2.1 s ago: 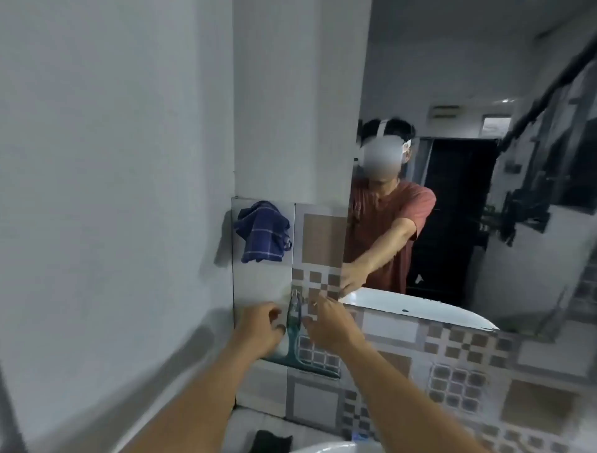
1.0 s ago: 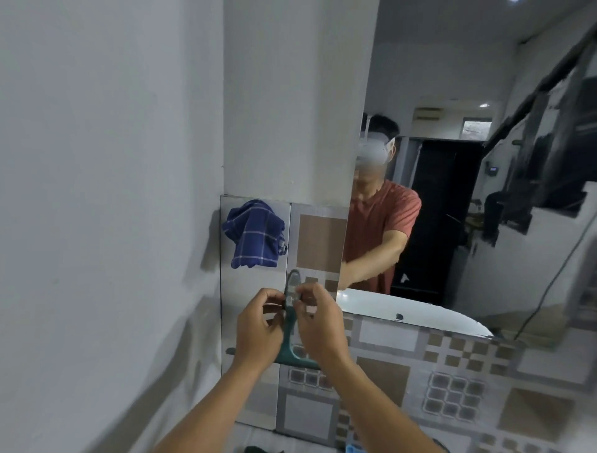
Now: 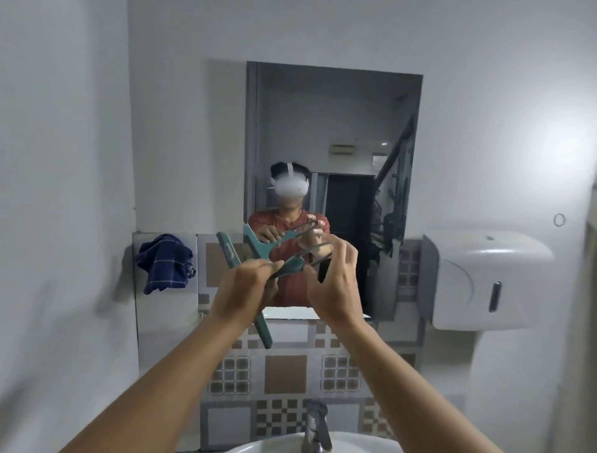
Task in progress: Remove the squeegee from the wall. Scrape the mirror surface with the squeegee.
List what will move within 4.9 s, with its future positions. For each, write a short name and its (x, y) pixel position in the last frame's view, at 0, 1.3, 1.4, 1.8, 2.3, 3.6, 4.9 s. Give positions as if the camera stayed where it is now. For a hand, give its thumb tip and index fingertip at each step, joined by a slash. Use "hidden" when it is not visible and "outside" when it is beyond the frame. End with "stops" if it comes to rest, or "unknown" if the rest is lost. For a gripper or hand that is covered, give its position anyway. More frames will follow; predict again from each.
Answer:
teal squeegee: (278, 271) (278, 126) (279, 125) (305, 116) (355, 115) (398, 138) (325, 167)
left hand: (275, 273)/(281, 263) (285, 232)/(277, 201) (283, 232)/(277, 200) (284, 232)/(277, 200) (278, 230)/(277, 198) (275, 246)/(276, 214) (273, 255)/(276, 221)
right hand: (309, 267)/(319, 237) (294, 131)/(291, 116) (293, 129)/(289, 114) (324, 121)/(319, 105) (373, 124)/(371, 110) (406, 159)/(405, 155) (305, 186)/(331, 172)

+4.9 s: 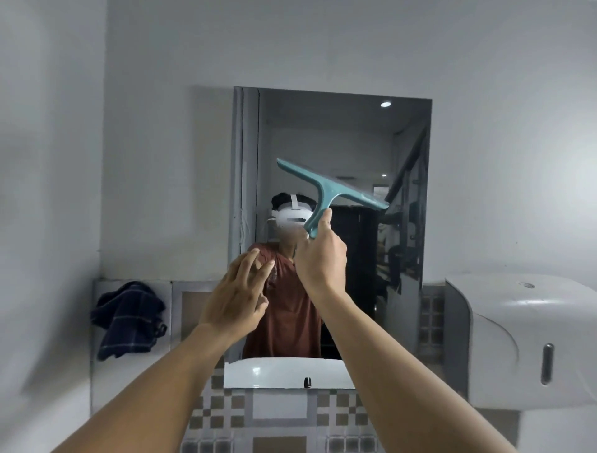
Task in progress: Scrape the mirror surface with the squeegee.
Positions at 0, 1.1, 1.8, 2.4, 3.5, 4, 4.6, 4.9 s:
teal squeegee: (326, 201) (311, 226) (339, 212) (379, 216) (383, 260) (352, 273) (300, 288) (288, 286)
left hand: (263, 306)/(267, 264) (261, 314)/(258, 275) (270, 237)/(266, 202) (269, 229)/(273, 187) (263, 229)/(267, 193) (259, 215)/(266, 178) stops
right hand: (302, 224)/(333, 207) (337, 242)/(326, 215) (378, 223)/(355, 196) (407, 238)/(397, 208) (376, 297)/(392, 260) (325, 292)/(357, 270) (271, 324)/(304, 291) (262, 329)/(293, 290)

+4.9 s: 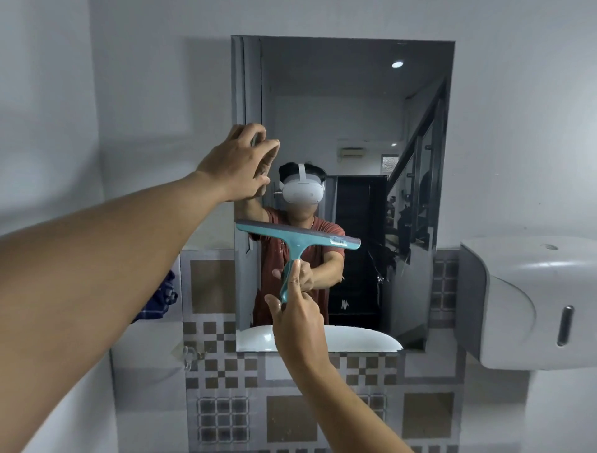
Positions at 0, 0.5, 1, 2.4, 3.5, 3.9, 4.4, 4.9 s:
teal squeegee: (296, 252) (295, 249) (289, 260) (391, 264) (394, 300) (385, 318) (375, 328) (360, 337)
left hand: (264, 180)/(269, 143) (265, 180)/(269, 143) (263, 180)/(270, 144) (277, 233)/(282, 186) (274, 246)/(279, 203) (274, 245)/(278, 203) stops
right hand: (271, 295)/(302, 256) (280, 290)/(302, 251) (293, 299)/(298, 259) (414, 294)/(404, 257) (391, 337)/(406, 303) (370, 351)/(391, 320) (355, 357)/(381, 329) (332, 356)/(363, 336)

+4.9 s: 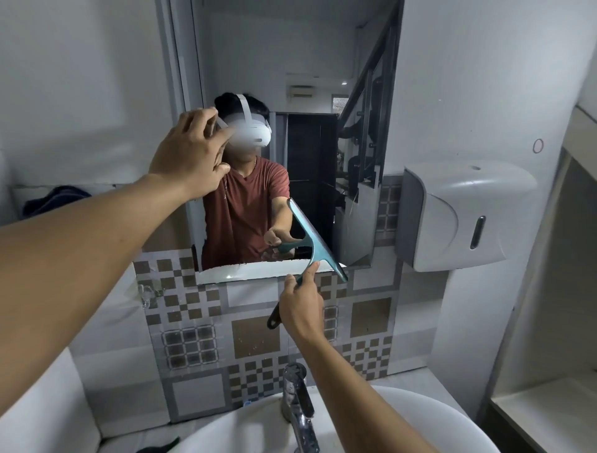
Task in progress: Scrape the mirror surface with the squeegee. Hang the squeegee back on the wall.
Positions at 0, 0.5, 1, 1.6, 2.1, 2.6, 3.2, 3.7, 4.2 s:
teal squeegee: (316, 257) (296, 260) (267, 268) (239, 288) (243, 294) (247, 301) (273, 310) (292, 308) (271, 323)
left hand: (223, 169)/(226, 126) (215, 162)/(223, 120) (216, 162)/(224, 118) (217, 161)/(224, 118) (215, 160)/(218, 127) (229, 189)/(222, 142) (246, 259)/(256, 237) (297, 305)/(305, 295) (281, 293)/(290, 284)
right hand: (291, 275)/(319, 256) (268, 271)/(299, 259) (236, 288)/(270, 270) (221, 325)/(246, 289) (242, 340)/(253, 296) (255, 350)/(259, 302) (281, 330)/(283, 311) (315, 330)/(314, 301) (299, 249)/(301, 235)

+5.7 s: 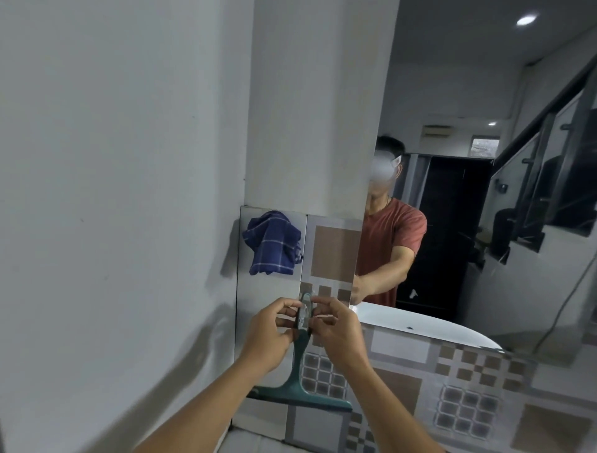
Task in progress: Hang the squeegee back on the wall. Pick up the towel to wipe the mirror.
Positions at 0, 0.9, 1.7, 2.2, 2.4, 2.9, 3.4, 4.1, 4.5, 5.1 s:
blue plaid towel: (272, 243) (272, 243) (276, 240) (280, 242) (278, 244) (280, 246) (390, 220) (539, 138) (545, 65) (455, 39)
left hand: (302, 331)/(304, 307) (300, 345)/(299, 320) (265, 215)/(270, 202) (270, 226)/(272, 202) (267, 233)/(274, 206) (287, 219)/(278, 217) (393, 176)/(385, 183) (571, 83)/(560, 98) (448, 98)/(438, 86) (435, 195)/(427, 150)
right hand: (313, 321)/(310, 301) (310, 340)/(307, 318) (290, 224)/(286, 216) (296, 228)/(286, 229) (291, 236)/(284, 232) (312, 218)/(302, 208) (416, 200)/(431, 179) (526, 137)/(579, 98) (521, 98)/(571, 37) (440, 51)/(443, 8)

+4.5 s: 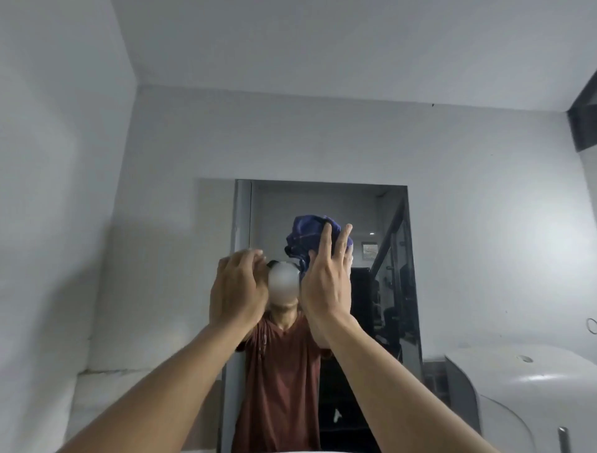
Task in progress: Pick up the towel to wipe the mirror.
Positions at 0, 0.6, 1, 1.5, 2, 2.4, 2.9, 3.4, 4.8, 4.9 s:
blue plaid towel: (317, 243) (272, 218) (255, 231) (274, 199) (317, 203) (358, 201) (388, 219) (393, 265) (260, 251) (259, 263)
left hand: (266, 261)/(261, 251) (281, 334)/(271, 293) (283, 332)/(274, 287) (282, 333)/(275, 288) (281, 336)/(272, 289) (281, 338)/(273, 290) (281, 338)/(274, 291) (279, 367)/(265, 322) (266, 400)/(255, 345) (266, 400)/(252, 345)
right hand: (317, 259)/(331, 224) (265, 223)/(261, 199) (238, 236)/(238, 210) (255, 198)/(266, 174) (299, 202)/(309, 179) (345, 196)/(355, 182) (381, 213)/(393, 199) (386, 260)/(401, 245) (240, 260)/(239, 237) (241, 274)/(238, 252)

